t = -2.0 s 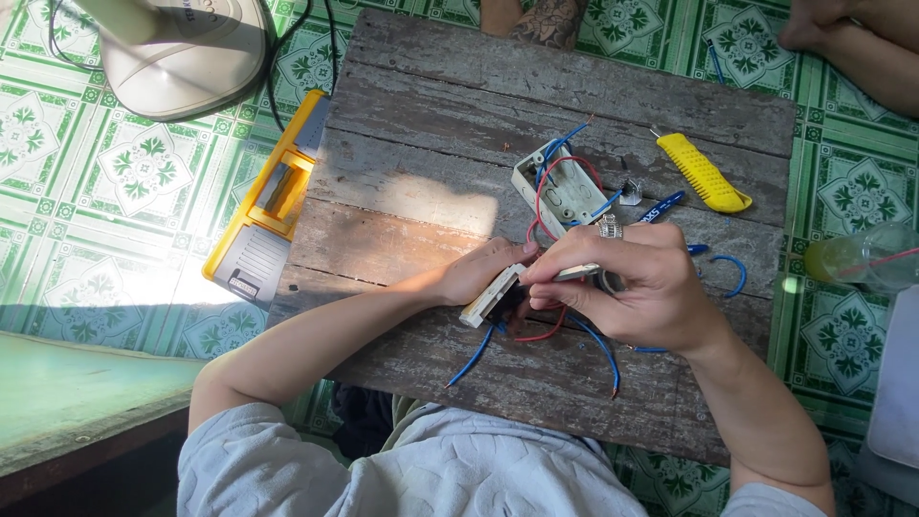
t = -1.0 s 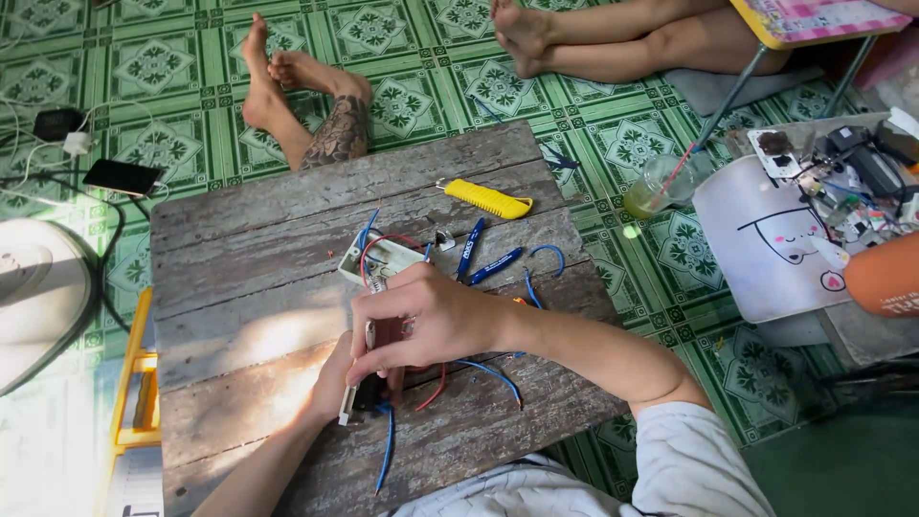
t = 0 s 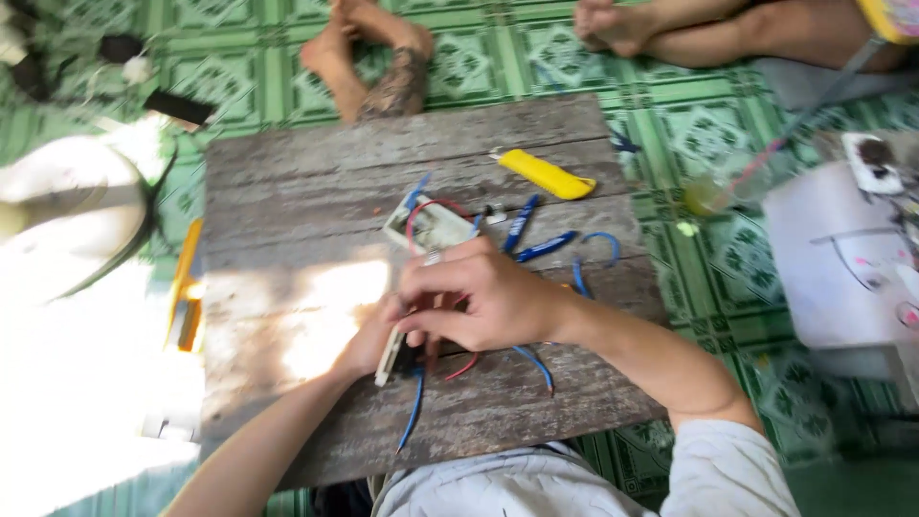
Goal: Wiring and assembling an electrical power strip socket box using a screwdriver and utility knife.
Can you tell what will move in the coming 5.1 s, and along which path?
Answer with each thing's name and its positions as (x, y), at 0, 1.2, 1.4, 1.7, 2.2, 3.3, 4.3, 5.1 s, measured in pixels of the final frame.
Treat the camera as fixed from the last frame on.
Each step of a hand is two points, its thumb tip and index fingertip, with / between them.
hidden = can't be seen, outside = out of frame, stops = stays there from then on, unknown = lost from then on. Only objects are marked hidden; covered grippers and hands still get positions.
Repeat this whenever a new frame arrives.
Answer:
white socket faceplate with black terminals: (398, 352) (392, 344) (394, 346) (395, 346) (400, 345) (410, 349) (407, 352) (412, 337)
slim silver metal screwdriver tool: (429, 264) (422, 317) (416, 314) (416, 314) (413, 310) (424, 307) (404, 297) (423, 272)
left hand: (409, 296)/(420, 335) (401, 282)/(417, 339) (406, 285)/(417, 345) (409, 288)/(423, 349) (409, 286)/(427, 342) (391, 286)/(434, 333) (396, 275)/(421, 325) (375, 291)/(406, 302)
right hand: (400, 321)/(397, 326) (394, 332)/(390, 344) (389, 335)/(393, 342) (388, 335)/(391, 337) (387, 328)/(394, 324) (403, 321)/(398, 330) (401, 317)/(399, 320) (414, 299)/(437, 295)

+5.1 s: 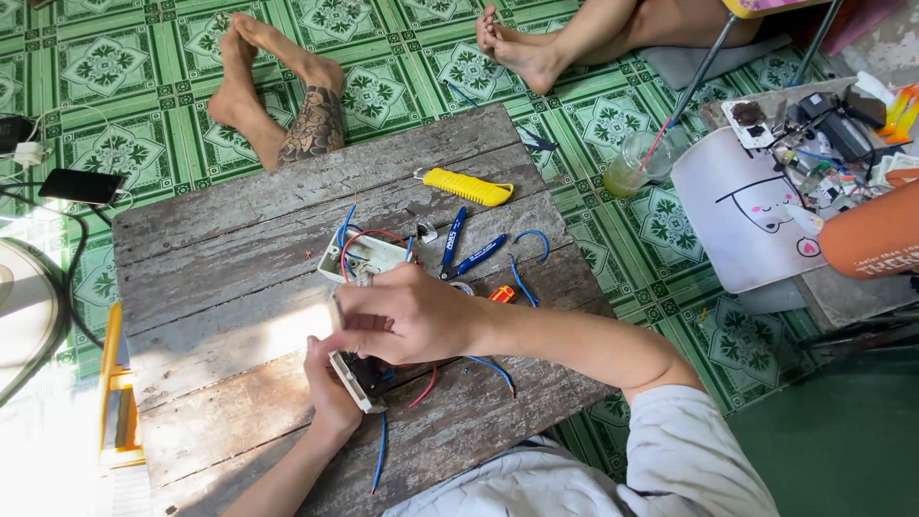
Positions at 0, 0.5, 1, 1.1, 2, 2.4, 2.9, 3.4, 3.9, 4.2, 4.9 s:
white socket faceplate with black terminals: (359, 379) (389, 351) (393, 355) (393, 359) (394, 362) (394, 360) (394, 361) (392, 361) (395, 357) stops
slim silver metal screwdriver tool: (339, 316) (419, 300) (406, 308) (404, 312) (399, 320) (397, 321) (396, 322) (391, 324) stops
left hand: (309, 340)/(345, 344) (384, 369)/(371, 340) (423, 379)/(408, 359) (428, 385)/(406, 365) (392, 386)/(395, 373) (391, 385)/(395, 371) (385, 391)/(396, 372) (389, 385)/(392, 373) (395, 380)/(399, 368) stops
right hand: (334, 346)/(358, 336) (425, 290)/(424, 289) (411, 306)/(418, 304) (410, 313)/(416, 307) (414, 320)/(419, 317) (414, 319)/(420, 315) (415, 319)/(418, 317) (412, 320)/(416, 316) (411, 316)/(408, 312) stops

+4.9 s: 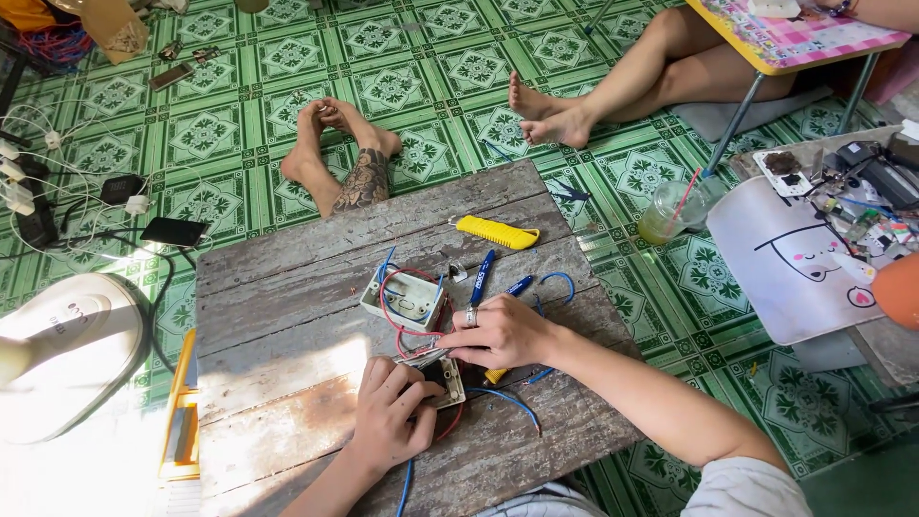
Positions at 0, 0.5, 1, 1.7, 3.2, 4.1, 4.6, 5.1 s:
slim silver metal screwdriver tool: (425, 352) (428, 353) (427, 353) (426, 355) (424, 357) (445, 346) (460, 337) (466, 331)
right hand: (454, 350)/(443, 344) (454, 351)/(444, 344) (454, 351)/(444, 344) (454, 354)/(443, 347) (440, 352)/(433, 348) (470, 344)/(452, 336) (481, 335)/(461, 327) (485, 331)/(464, 323)

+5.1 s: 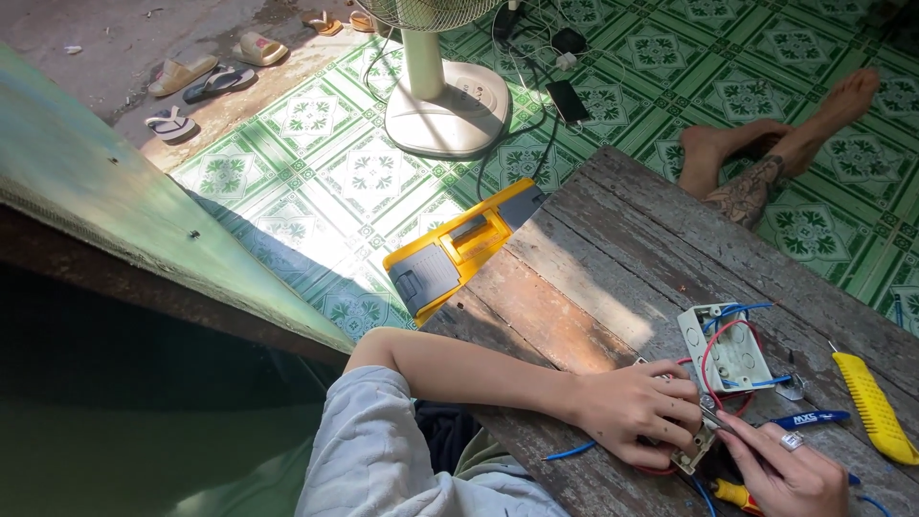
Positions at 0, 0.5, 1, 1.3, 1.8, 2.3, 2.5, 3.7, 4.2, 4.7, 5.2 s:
white socket faceplate with black terminals: (689, 438) (690, 439) (686, 436) (684, 435) (686, 435) (682, 434) (689, 436) (691, 413) (678, 419) (691, 385) (671, 326)
slim silver metal screwdriver tool: (717, 421) (717, 420) (713, 418) (712, 415) (715, 418) (712, 417) (717, 420) (722, 393) (774, 383) (767, 388) (722, 410)
left hand: (672, 455)/(688, 451) (674, 457)/(689, 452) (676, 454)/(693, 449) (675, 454)/(701, 448) (678, 453)/(704, 447) (672, 455)/(684, 444) (676, 457)/(688, 446) (690, 439)/(688, 435) (675, 446)/(698, 386) (689, 409)/(693, 358) (670, 344)/(665, 297)
right hand: (733, 442)/(726, 416) (737, 445)/(729, 418) (735, 440)/(727, 413) (734, 438)/(727, 410) (736, 443)/(729, 414) (731, 440)/(725, 413) (740, 443)/(730, 413) (739, 409)/(736, 398) (788, 410)/(784, 392) (784, 413)/(774, 398) (759, 422)/(744, 416)

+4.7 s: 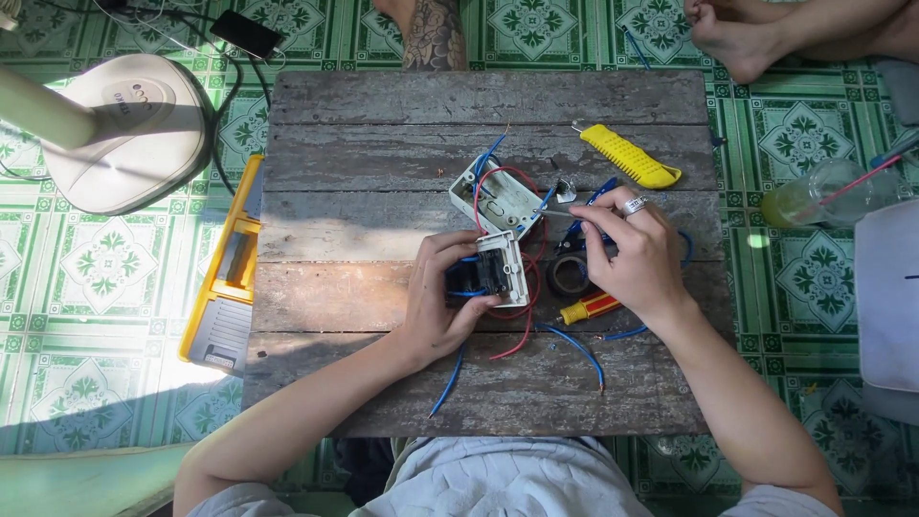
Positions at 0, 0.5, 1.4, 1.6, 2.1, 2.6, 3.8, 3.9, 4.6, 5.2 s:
white socket faceplate with black terminals: (491, 271) (445, 229) (470, 245) (463, 241) (447, 228) (454, 232) (462, 231) (464, 233) (415, 205) (474, 243)
white plastic socket back box: (497, 198) (497, 198) (518, 223) (524, 224) (549, 237) (526, 257) (588, 207) (589, 206) (586, 193) (587, 185)
slim silver metal screwdriver tool: (561, 214) (546, 255) (608, 206) stops
left hand: (502, 295)/(479, 247) (454, 248)/(425, 205) (482, 262)/(456, 221) (476, 256)/(448, 218) (450, 238)/(431, 205) (462, 242)/(442, 210) (479, 244)/(447, 213) (479, 246)/(447, 214) (406, 207)/(409, 190) (486, 283)/(459, 217)
right hand: (586, 223)/(573, 217) (578, 242)/(566, 245) (531, 259)/(539, 248) (542, 249)/(545, 246) (596, 211)/(582, 225) (554, 255)/(557, 220) (623, 210)/(606, 179) (631, 203)/(604, 183) (646, 182)/(592, 191) (604, 228)/(594, 183)

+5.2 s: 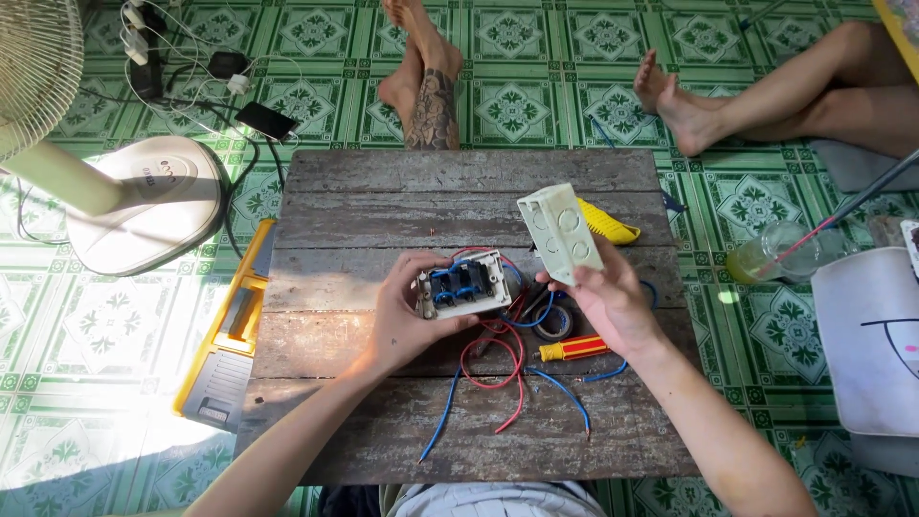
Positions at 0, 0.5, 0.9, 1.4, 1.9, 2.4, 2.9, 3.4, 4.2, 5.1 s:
white socket faceplate with black terminals: (464, 284) (470, 295) (438, 302) (446, 312) (444, 313) (446, 315) (441, 307) (498, 348) (505, 334) (506, 343)
white plastic socket back box: (560, 233) (523, 261) (492, 300) (491, 310) (490, 312) (493, 312) (486, 301) (494, 313) (509, 301) (494, 317)
left hand: (475, 321)/(450, 262) (479, 327)/(455, 259) (480, 318)/(457, 262) (483, 324)/(468, 279) (484, 323)/(465, 282) (484, 329)/(474, 279) (488, 337)/(467, 273) (491, 359)/(482, 288) (490, 331)/(449, 248) (480, 335)/(507, 322)
right hand: (576, 269)/(567, 232) (526, 311)/(550, 242) (509, 323)/(514, 269) (506, 323)/(504, 278) (507, 323)/(509, 279) (515, 326)/(509, 277) (517, 328)/(507, 285) (535, 318)/(512, 313) (528, 316)/(532, 281) (495, 358)/(507, 314)

